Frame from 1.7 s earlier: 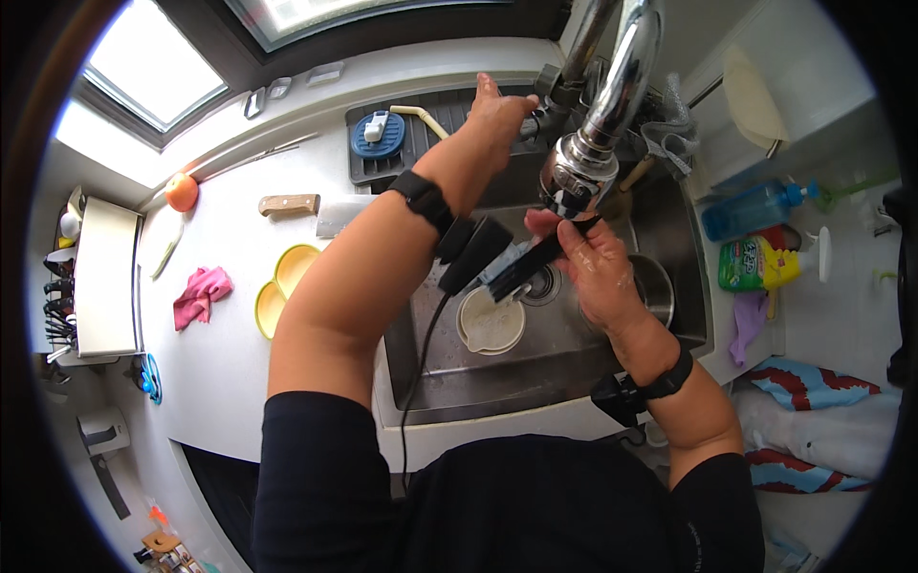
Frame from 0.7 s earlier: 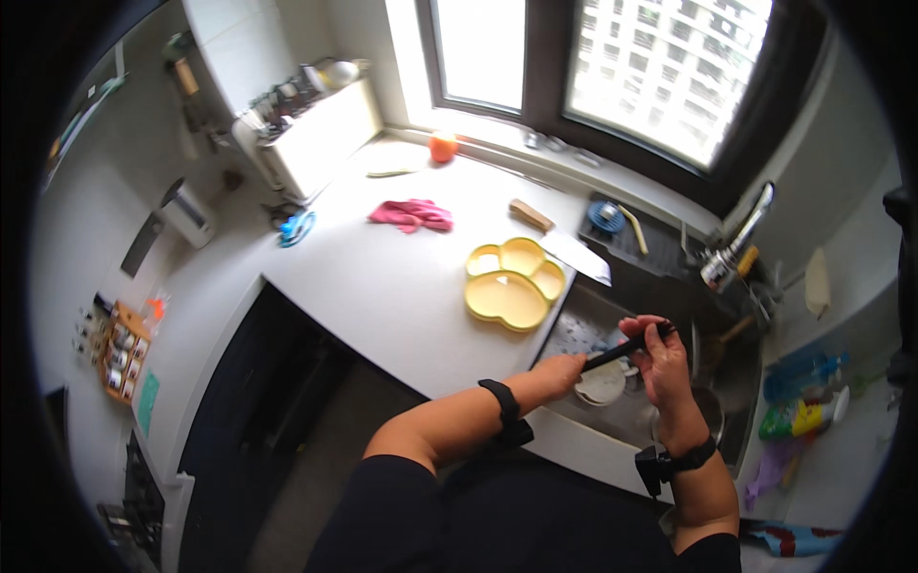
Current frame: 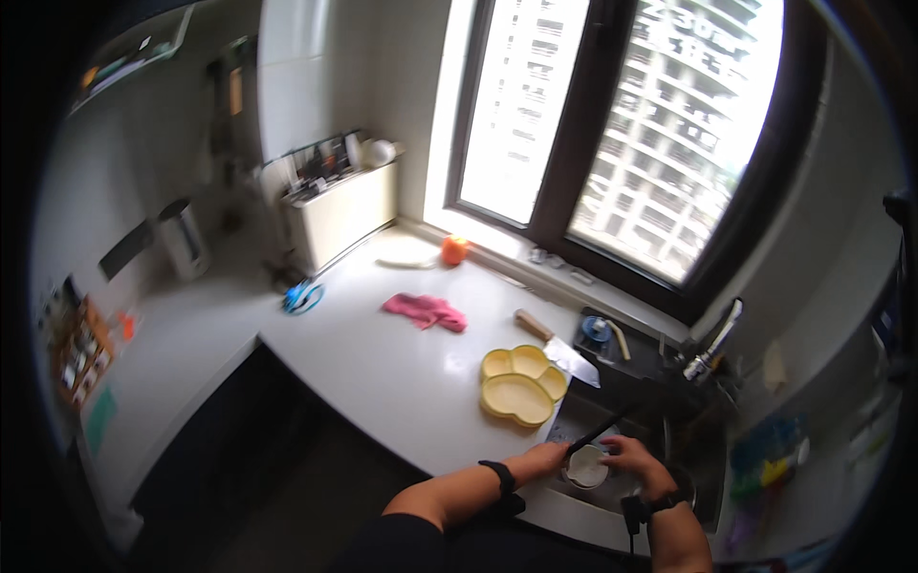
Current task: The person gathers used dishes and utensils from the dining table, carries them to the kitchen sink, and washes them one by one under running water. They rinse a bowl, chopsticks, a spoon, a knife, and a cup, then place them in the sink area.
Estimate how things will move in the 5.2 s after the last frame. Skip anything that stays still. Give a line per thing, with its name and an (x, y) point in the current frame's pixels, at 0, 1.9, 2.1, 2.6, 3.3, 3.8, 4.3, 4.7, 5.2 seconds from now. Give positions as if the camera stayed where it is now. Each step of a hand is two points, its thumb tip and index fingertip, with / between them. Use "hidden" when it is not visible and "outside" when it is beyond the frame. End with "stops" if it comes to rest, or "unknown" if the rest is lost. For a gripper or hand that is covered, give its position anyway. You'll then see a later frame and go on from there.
bunch of black chopsticks: (597, 430) (612, 480) (611, 482) (632, 476) (657, 483) (516, 345) (356, 165) (346, 151) (318, 162)
pink cloth: (426, 311) (426, 311) (426, 311) (426, 311) (426, 311) (425, 316) (356, 327) stops
left hand: (563, 462)/(563, 453) (564, 473)/(562, 476) (565, 476)/(563, 479) (568, 459)/(564, 460) (531, 409)/(545, 397) (416, 344)/(423, 329) (334, 355)/(347, 332) stops
right hand: (598, 460)/(601, 440) (596, 479)/(598, 478) (595, 480)/(597, 481) (624, 466)/(622, 468) (655, 472)/(649, 473) (561, 333)/(545, 335) (357, 162)/(361, 169) (340, 154)/(343, 167) (328, 170)/(333, 173)

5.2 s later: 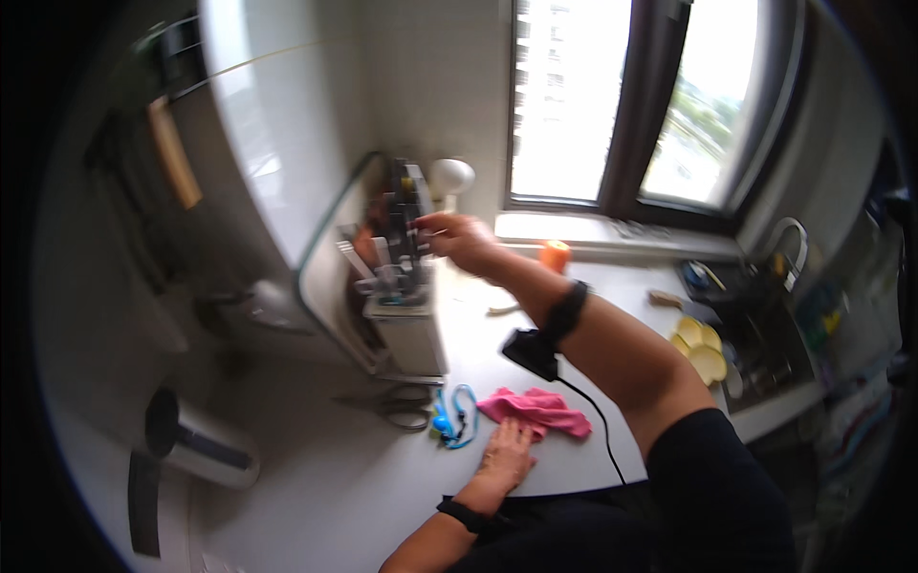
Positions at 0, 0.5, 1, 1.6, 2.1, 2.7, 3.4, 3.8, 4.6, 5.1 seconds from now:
cleaver with wooden handle: (686, 307) (686, 307) (686, 307) (686, 307) (686, 307) (710, 305) (752, 335) stops
steel wool scrubber: hidden hidden hidden hidden hidden hidden (781, 263) (811, 272) (744, 285) (736, 283)
left hand: (534, 457)/(526, 425) (531, 435)/(527, 407) (642, 409)/(635, 402) (671, 338)/(669, 322) (647, 306)/(650, 289) (699, 314)/(689, 303) (759, 353)/(753, 361) (761, 353)/(751, 353) (769, 359)/(761, 350) (769, 356)/(759, 347)
right hand: (415, 238)/(412, 237) (634, 288)/(624, 289) (770, 361)/(765, 362) (765, 362)/(765, 363) (789, 374)/(786, 376) (805, 303)/(804, 302) (781, 260)/(779, 257) (814, 262)/(806, 260) (747, 282)/(742, 270) (738, 280)/(732, 272)

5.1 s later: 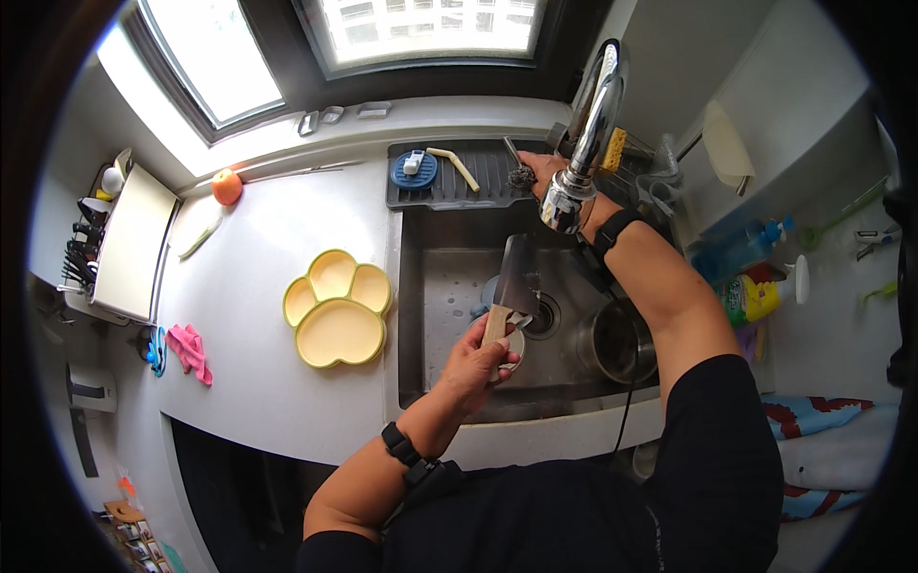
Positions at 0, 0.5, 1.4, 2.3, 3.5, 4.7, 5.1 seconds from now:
cleaver with wooden handle: (509, 294) (514, 286) (500, 297) (497, 286) (503, 307) (514, 317) (517, 300)
steel wool scrubber: (522, 179) (525, 179) (541, 259) (521, 284) (552, 252) (545, 264) (494, 301)
left hand: (506, 344)/(506, 315) (509, 337)/(505, 305) (495, 353)/(489, 317) (495, 349)/(485, 309) (487, 364)/(492, 323) (488, 370)/(499, 334) (482, 367)/(491, 332)
right hand: (524, 173)/(516, 158) (523, 165)/(517, 159) (532, 258)/(531, 246) (528, 289)/(518, 285) (555, 255)/(554, 247) (556, 271)/(547, 261) (510, 315)/(504, 310)

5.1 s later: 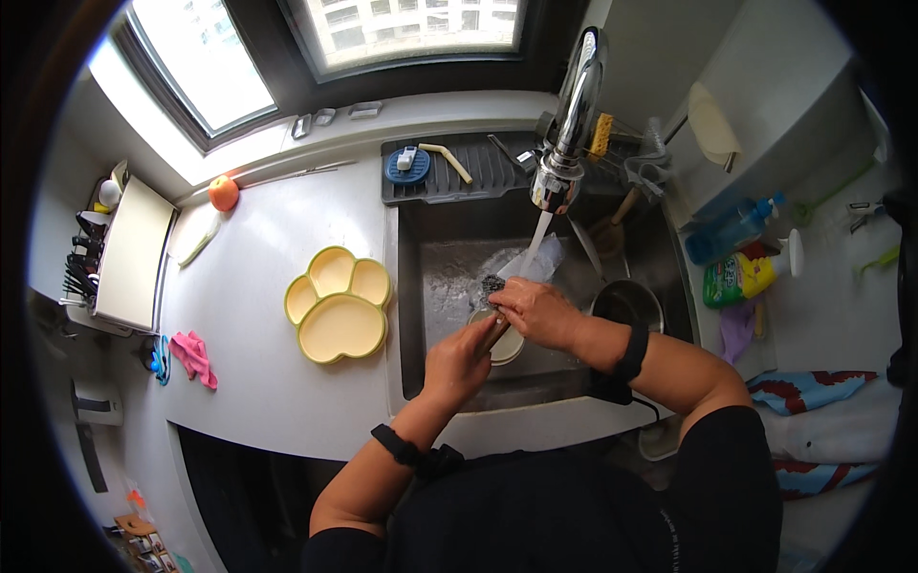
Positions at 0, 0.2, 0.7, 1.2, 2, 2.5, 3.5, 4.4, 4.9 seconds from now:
cleaver with wooden handle: (516, 286) (512, 301) (518, 295) (499, 282) (514, 279) (521, 264) (473, 312) (440, 412) (336, 427)
steel wool scrubber: (493, 288) (549, 246) (559, 238) (519, 258) (514, 275) (540, 248) (601, 183) hidden hidden
left hand: (485, 354)/(492, 318) (485, 359)/(492, 324) (482, 358)/(488, 321) (454, 319)/(476, 314) (486, 337)/(482, 305) (497, 319)/(500, 289) (424, 343)/(436, 332) (420, 382)/(436, 375) (419, 386)/(442, 391)
right hand: (509, 301)/(503, 296) (542, 264)/(532, 260) (564, 247)/(556, 240) (521, 273)/(513, 268) (521, 284)/(515, 280) (538, 167)/(513, 163) (609, 175)/(612, 163) (569, 304)/(559, 287) (424, 400)/(400, 383)

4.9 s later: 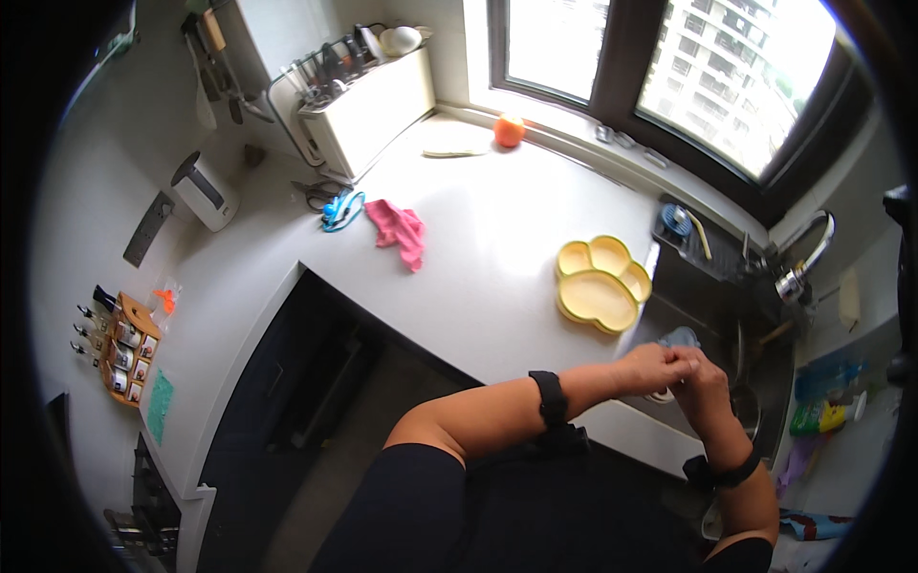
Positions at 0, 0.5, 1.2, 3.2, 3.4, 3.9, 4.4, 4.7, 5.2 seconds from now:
cleaver with wooden handle: (677, 351) (720, 343) (703, 311) (375, 58) (380, 60) (368, 50) stops
pink cloth: (399, 232) (399, 232) (400, 233) (385, 241) (385, 242) (365, 183) (470, 279) (497, 304) (452, 223)
left hand: (694, 361)/(679, 379) (485, 279)/(492, 248) (404, 243)/(410, 218) (389, 254)/(400, 235) (388, 254)/(399, 234) (363, 189)/(392, 189) (462, 237)/(470, 265) (490, 270)/(506, 282) (460, 230)/(451, 213)
right hand: (673, 377)/(675, 355) (710, 362)/(714, 348) (709, 340)/(713, 323) (375, 68)/(386, 54) (377, 72)/(401, 50) (377, 172)/(378, 169) (441, 285)/(447, 258) (499, 360)/(502, 332) (710, 421)/(714, 408)

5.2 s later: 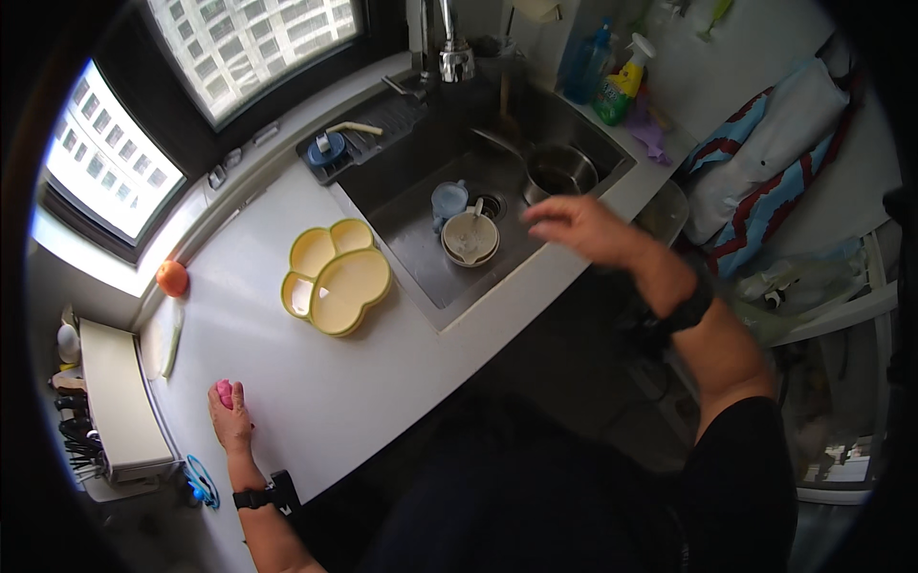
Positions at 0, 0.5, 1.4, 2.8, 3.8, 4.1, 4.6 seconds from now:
pink cloth: (225, 394) (231, 399) (360, 380) (505, 282) (272, 455) (236, 417) (254, 374)
left hand: (234, 388)/(217, 386) (275, 399)/(235, 384) (345, 396)/(335, 388) (450, 398)/(433, 378) (266, 443)/(269, 417) (249, 424)/(235, 419) (375, 325)/(380, 306)
right hand: (533, 232)/(523, 219) (569, 143)/(556, 141) (505, 324)/(482, 305) (532, 306)/(491, 317) (454, 332)/(434, 320) (507, 261)/(493, 252) (525, 187)/(520, 184)

